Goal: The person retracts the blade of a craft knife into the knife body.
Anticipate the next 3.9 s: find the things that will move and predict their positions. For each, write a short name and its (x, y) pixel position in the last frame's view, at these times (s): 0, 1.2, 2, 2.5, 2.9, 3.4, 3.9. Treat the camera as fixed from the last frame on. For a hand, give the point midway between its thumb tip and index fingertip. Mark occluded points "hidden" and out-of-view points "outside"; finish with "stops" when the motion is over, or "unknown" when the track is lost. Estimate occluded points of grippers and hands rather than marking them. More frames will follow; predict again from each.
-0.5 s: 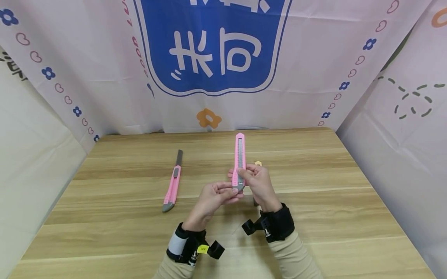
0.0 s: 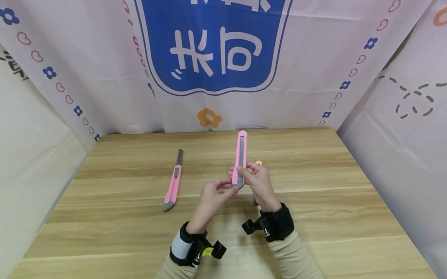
pink craft knife: (240, 160) (236, 163) (217, 174) (217, 180) stops
left hand: (230, 184) (228, 178) (215, 188) (213, 194) stops
right hand: (230, 165) (225, 168) (243, 160) (248, 159) stops

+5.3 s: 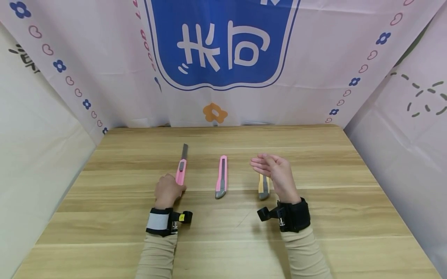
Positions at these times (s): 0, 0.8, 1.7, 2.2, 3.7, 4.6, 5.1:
pink craft knife: (180, 177) (181, 175) (210, 163) (231, 167) (245, 171) (250, 175) (249, 179)
left hand: (174, 188) (176, 187) (203, 173) (222, 178) (235, 192) (241, 198) (242, 202)
right hand: (253, 155) (253, 155) (247, 157) (240, 159) (243, 159) (242, 156) (239, 156)

